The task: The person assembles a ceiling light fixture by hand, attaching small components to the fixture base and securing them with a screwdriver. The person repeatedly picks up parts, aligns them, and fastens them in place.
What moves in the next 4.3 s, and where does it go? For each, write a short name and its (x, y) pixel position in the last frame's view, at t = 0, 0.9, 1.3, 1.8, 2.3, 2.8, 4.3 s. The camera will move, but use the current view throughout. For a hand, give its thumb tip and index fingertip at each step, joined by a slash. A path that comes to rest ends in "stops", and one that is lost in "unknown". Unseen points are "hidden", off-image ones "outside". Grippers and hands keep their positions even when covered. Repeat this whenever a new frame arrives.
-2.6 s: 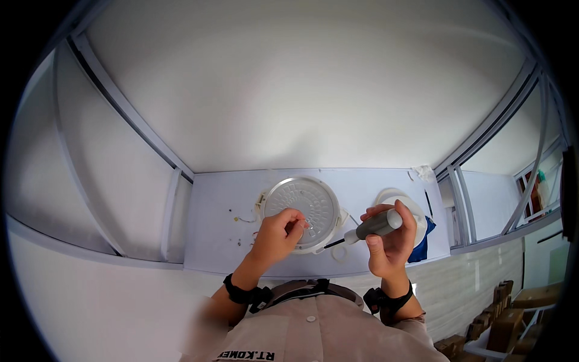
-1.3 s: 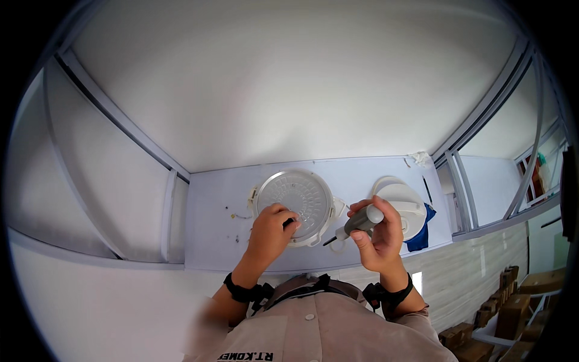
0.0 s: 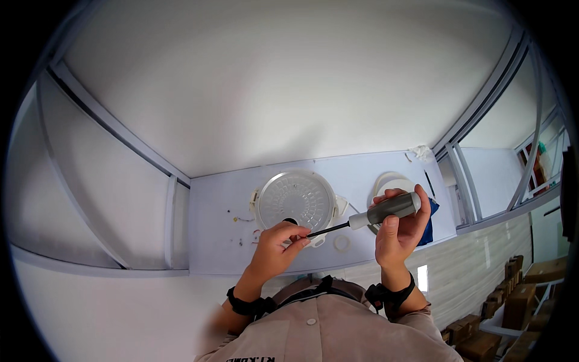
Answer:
grey-handled screwdriver: (378, 214) (376, 212) (372, 202) (358, 191) (357, 190) (354, 191) (341, 206)
left hand: (306, 241)/(307, 232) (314, 243)/(316, 233) (328, 229)/(328, 218) (327, 233)/(330, 215) (324, 235)/(327, 213) (323, 235)/(326, 214) (338, 217)/(338, 200)
right hand: (388, 219)/(416, 183) (377, 225)/(405, 172) (358, 216)/(402, 161) (345, 206)/(375, 156) (343, 204)/(369, 157) (337, 208)/(363, 162) (334, 215)/(340, 181)

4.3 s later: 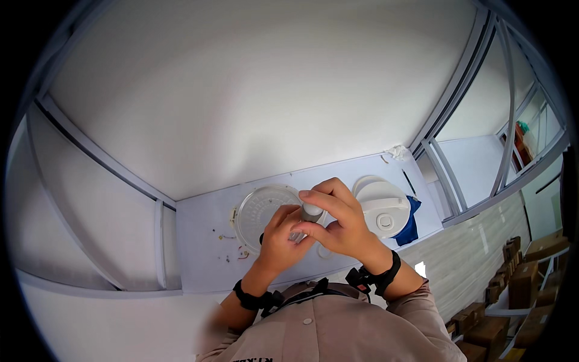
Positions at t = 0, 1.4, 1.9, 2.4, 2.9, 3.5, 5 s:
left hand: (311, 226)/(308, 209) (308, 225)/(302, 207) (308, 225)/(303, 210) (311, 226)/(304, 209) (313, 227)/(309, 209) (314, 236)/(311, 207) (299, 248)/(302, 237)
right hand: (302, 225)/(299, 192) (297, 226)/(288, 201) (296, 226)/(291, 195) (299, 232)/(293, 210) (299, 231)/(293, 203) (302, 228)/(301, 199) (298, 237)/(306, 196)

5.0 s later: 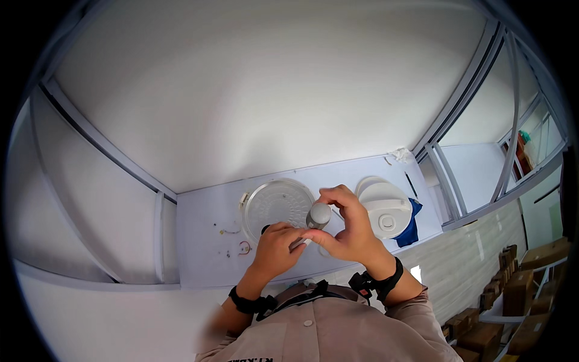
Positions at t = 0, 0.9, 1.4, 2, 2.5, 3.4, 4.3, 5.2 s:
grey-handled screwdriver: (316, 218) (324, 204) (296, 215) (283, 216) (296, 217) (306, 231) (343, 219) (364, 225)
round white fixture base with metal plate: (281, 216) (275, 220) (263, 228) (263, 229) (267, 225) (272, 223) stops
left hand: (303, 245)/(306, 233) (285, 259)/(294, 248) (260, 264)/(268, 260) (271, 269)/(268, 261) (273, 263)/(266, 256) (271, 248)/(269, 242) (302, 243)/(301, 240) (299, 244)/(299, 241)
right hand: (307, 233)/(317, 191) (312, 215)/(313, 185) (296, 223)/(290, 204) (287, 221)/(279, 205) (294, 225)/(291, 206) (294, 239)/(296, 224) (324, 222)/(329, 210) (375, 219)/(379, 204)

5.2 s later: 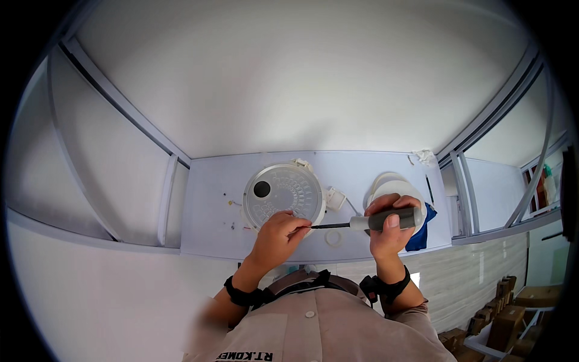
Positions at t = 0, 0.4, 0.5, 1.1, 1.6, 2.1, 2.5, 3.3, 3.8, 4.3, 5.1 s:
grey-handled screwdriver: (377, 221) (376, 221) (375, 221) (355, 204) (343, 200) (335, 198) (333, 205) (319, 199) (321, 209) stops
left hand: (306, 228)/(306, 225) (307, 231)/(306, 225) (307, 231)/(307, 225) (310, 228)/(311, 219) (305, 234)/(312, 214) (300, 235)/(308, 219) (300, 238)/(306, 222) (312, 224)/(312, 220) (315, 227)/(314, 221) (314, 226)/(306, 226) (311, 231)/(310, 218)
right hand: (390, 217)/(396, 201) (386, 217)/(394, 203) (385, 216)/(394, 201) (330, 218)/(365, 172) (316, 217)/(347, 170) (307, 215)/(334, 170) (304, 224)/(331, 180) (298, 216)/(318, 167) (308, 222)/(308, 192) (311, 220)/(302, 198) (314, 228)/(310, 198)

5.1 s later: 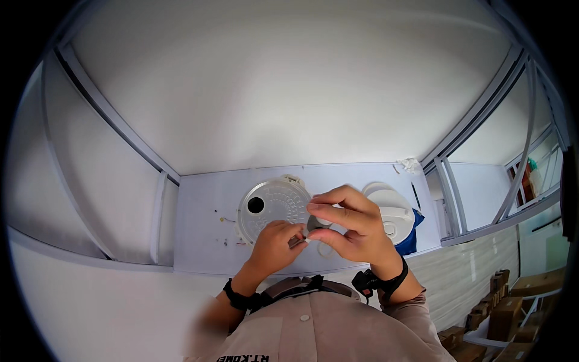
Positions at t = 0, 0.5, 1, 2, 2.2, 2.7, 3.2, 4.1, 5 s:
grey-handled screwdriver: (317, 224) (315, 233) (311, 224) (310, 224) (312, 225) (309, 225) (308, 227) (297, 234) (333, 225)
left hand: (305, 243)/(303, 231) (314, 237)/(306, 225) (313, 238)/(308, 222) (314, 237)/(308, 219) (315, 242)/(311, 222) (315, 238)/(308, 219) (300, 241)/(298, 218) (251, 248)/(247, 244) (244, 231)/(243, 231)
right hand: (311, 239)/(307, 211) (306, 251)/(302, 221) (306, 247)/(297, 213) (302, 238)/(293, 206) (308, 239)/(299, 215) (303, 242)/(296, 214) (302, 246)/(304, 205) (291, 254)/(295, 209) (320, 232)/(329, 205)

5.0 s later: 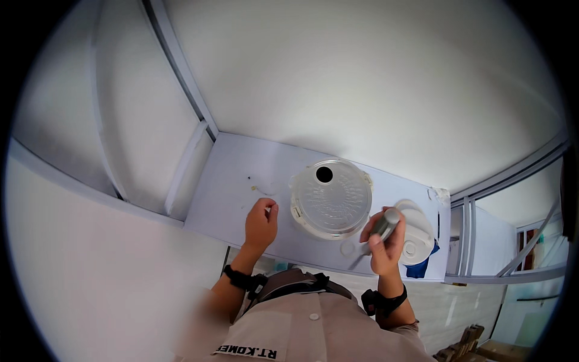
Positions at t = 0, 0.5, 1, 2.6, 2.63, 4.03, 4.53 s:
grey-handled screwdriver: (380, 231) (378, 211) (375, 222) (405, 245) (405, 245) (396, 244) (382, 237)
left hand: (276, 208)/(275, 207) (325, 233)/(324, 232) (308, 214)/(310, 214) (334, 233)/(336, 229) stops
right hand: (366, 234)/(381, 210) (369, 216)/(377, 187) (367, 227)/(366, 212) (391, 243)/(401, 234) (391, 243)/(401, 234) (378, 245)/(393, 230) (348, 245)/(400, 194)

